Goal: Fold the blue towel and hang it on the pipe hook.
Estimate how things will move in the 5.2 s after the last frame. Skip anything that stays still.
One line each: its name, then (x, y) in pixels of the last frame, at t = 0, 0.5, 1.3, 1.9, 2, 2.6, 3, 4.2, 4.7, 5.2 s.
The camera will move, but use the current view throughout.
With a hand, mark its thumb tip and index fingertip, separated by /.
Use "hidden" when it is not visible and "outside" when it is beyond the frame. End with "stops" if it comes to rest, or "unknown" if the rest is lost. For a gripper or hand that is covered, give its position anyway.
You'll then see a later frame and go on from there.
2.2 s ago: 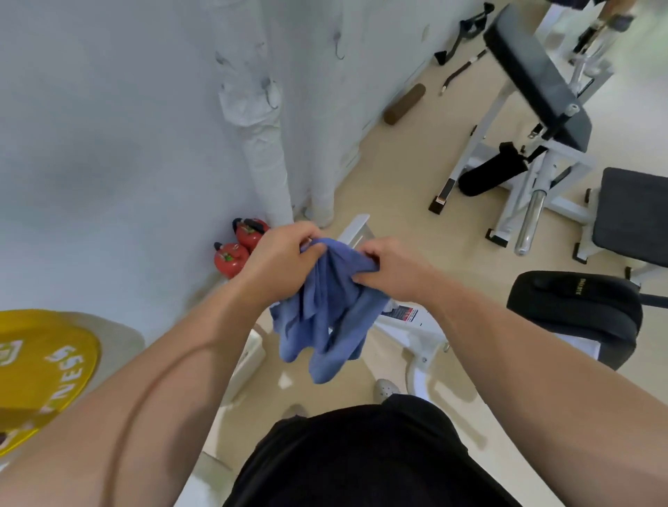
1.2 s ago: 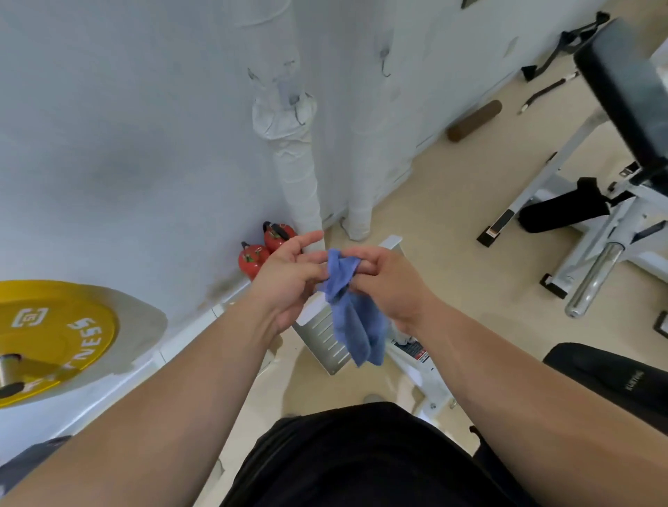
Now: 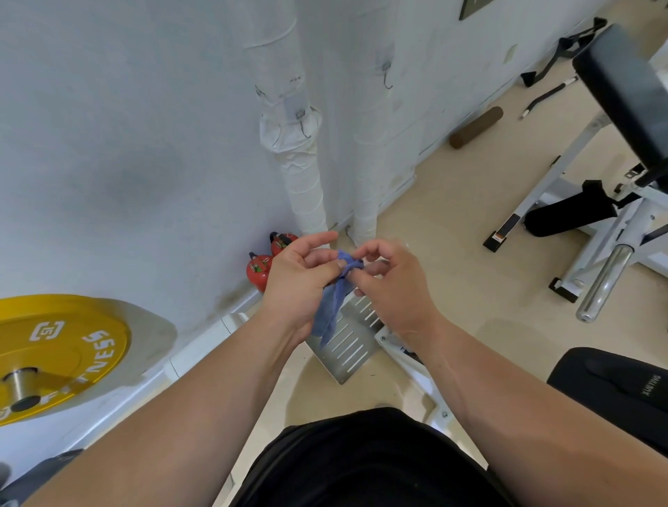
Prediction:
blue towel: (334, 295) (373, 324) (307, 281) (314, 256) (317, 252) (332, 279) (313, 299) (305, 275) (326, 266) (336, 283)
left hand: (342, 267)/(338, 239) (341, 264)/(340, 243) (250, 212)/(257, 196) (197, 238)/(218, 239) (206, 232)/(222, 235) (272, 235)/(276, 243) (317, 238)/(325, 244) (260, 235)/(275, 238) (272, 240)/(290, 224) (329, 238)/(323, 239)
right hand: (348, 272)/(352, 262) (350, 264)/(356, 270) (377, 292)/(387, 296) (389, 209)/(399, 212) (392, 203)/(406, 204) (378, 231)/(385, 219) (339, 251)/(323, 240) (360, 244)/(363, 243) (366, 216)/(352, 183) (347, 230)/(349, 191)

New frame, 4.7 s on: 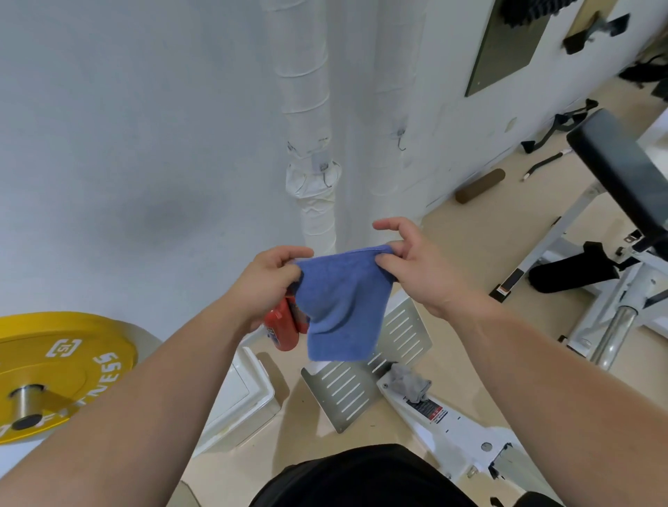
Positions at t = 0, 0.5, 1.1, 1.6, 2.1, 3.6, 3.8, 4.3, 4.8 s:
blue towel: (343, 302) (352, 318) (330, 294) (334, 309) (339, 296) (341, 270) (347, 273) (354, 280) (327, 279)
left hand: (298, 275)/(314, 262) (349, 277)/(344, 278) (271, 237)/(269, 243) (285, 282)/(290, 254) (332, 290)/(341, 273) (325, 285)/(328, 267) (325, 278)/(327, 271) (327, 286)/(332, 283) (323, 274)/(322, 270)
right hand: (382, 260)/(372, 231) (365, 271)/(368, 237) (379, 318)/(372, 319) (377, 291)/(375, 291) (349, 274)/(347, 270) (371, 290)/(382, 254) (373, 283)/(375, 269) (402, 272)/(408, 271) (381, 290)/(385, 284)

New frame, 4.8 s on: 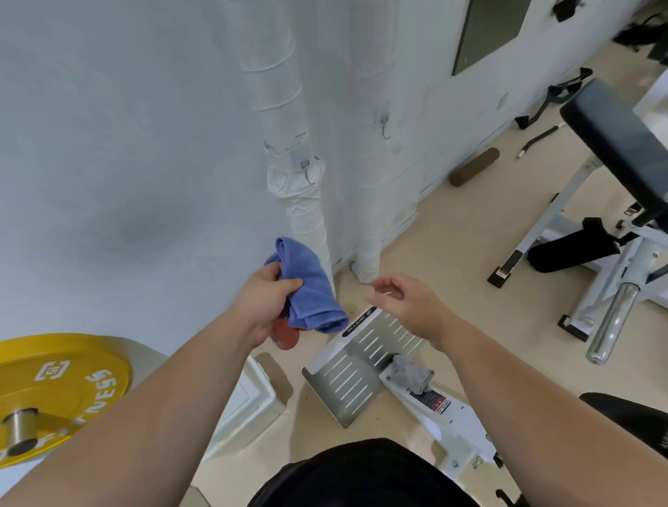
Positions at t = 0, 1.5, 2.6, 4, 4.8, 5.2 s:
blue towel: (308, 287) (265, 219) outside outside outside outside
left hand: (303, 284)/(303, 278) (241, 218)/(234, 219) outside outside outside outside
right hand: (366, 295)/(371, 287) (284, 215)/(296, 199) outside outside outside outside

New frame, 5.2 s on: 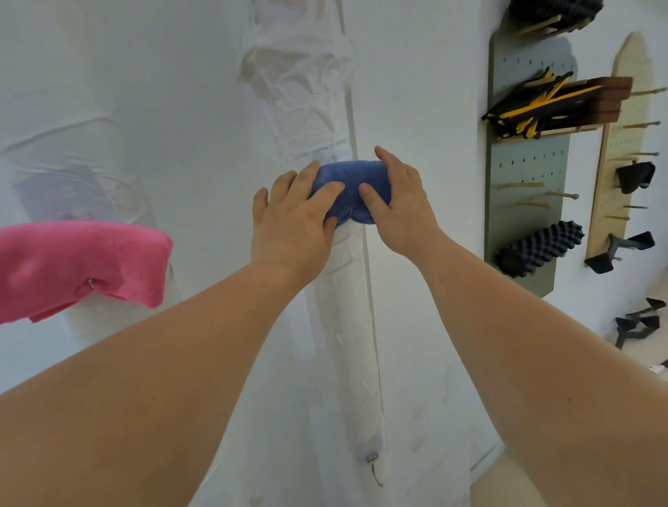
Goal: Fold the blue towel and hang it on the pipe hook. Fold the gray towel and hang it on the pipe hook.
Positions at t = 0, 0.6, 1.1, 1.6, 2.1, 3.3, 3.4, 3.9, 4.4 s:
left hand: (329, 216)/(330, 188) (328, 242)/(331, 194) (323, 192)/(329, 164) (319, 190)/(330, 178) (334, 227)/(338, 189) outside/(319, 477) outside outside outside
right hand: (367, 186)/(379, 150) (361, 232)/(372, 182) (367, 186)/(353, 158) (367, 183)/(355, 167) (366, 191)/(364, 157) (367, 501)/(388, 451) outside outside outside

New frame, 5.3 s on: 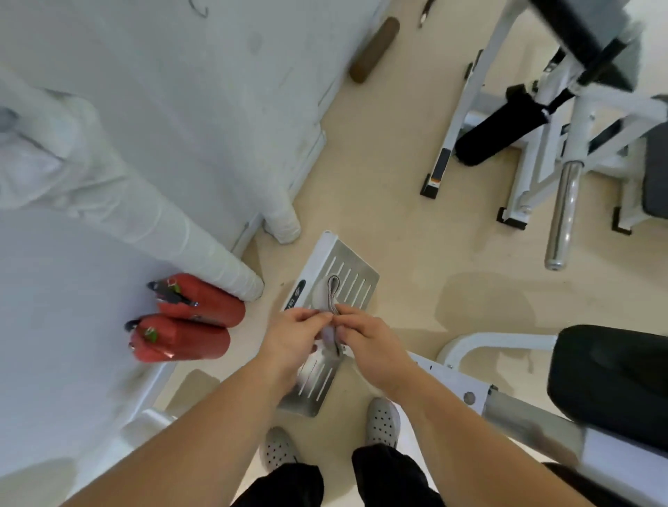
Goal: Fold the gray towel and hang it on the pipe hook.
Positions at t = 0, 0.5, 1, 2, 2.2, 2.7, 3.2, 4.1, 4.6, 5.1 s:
left hand: (329, 314)/(333, 322) (123, 433)/(161, 455) outside unknown
right hand: (345, 332)/(328, 341) (170, 491)/(148, 384) outside outside outside outside outside unknown

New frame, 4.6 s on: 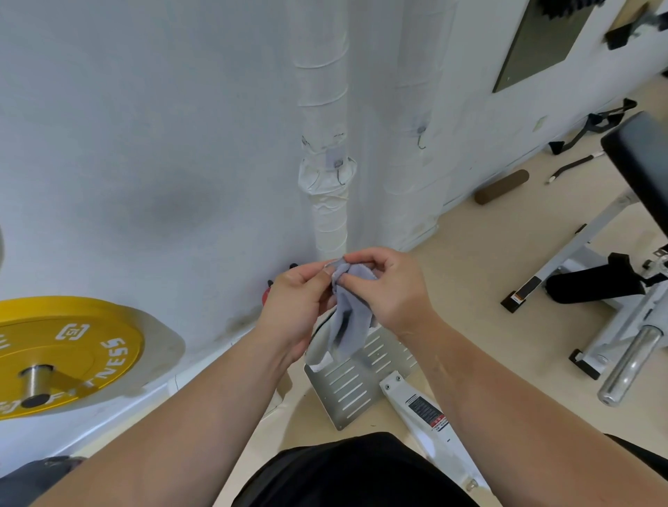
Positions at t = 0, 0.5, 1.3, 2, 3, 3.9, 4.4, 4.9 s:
gray towel: (342, 316) (354, 323) (312, 287) (348, 282) (333, 302) (335, 332) (346, 316) (343, 307)
left hand: (335, 271)/(352, 275) (344, 269)/(353, 259) (246, 238)/(261, 239) (262, 243)/(275, 244) (283, 246)/(293, 250) (342, 259)/(341, 267) (344, 269)/(351, 272) (304, 259)/(311, 267)
right hand: (339, 277)/(344, 263) (343, 267)/(354, 271) (402, 278)/(413, 283) (439, 256)/(441, 258) (383, 270)/(391, 271) (338, 269)/(349, 271) (343, 275)/(366, 271) (388, 298)/(396, 292)

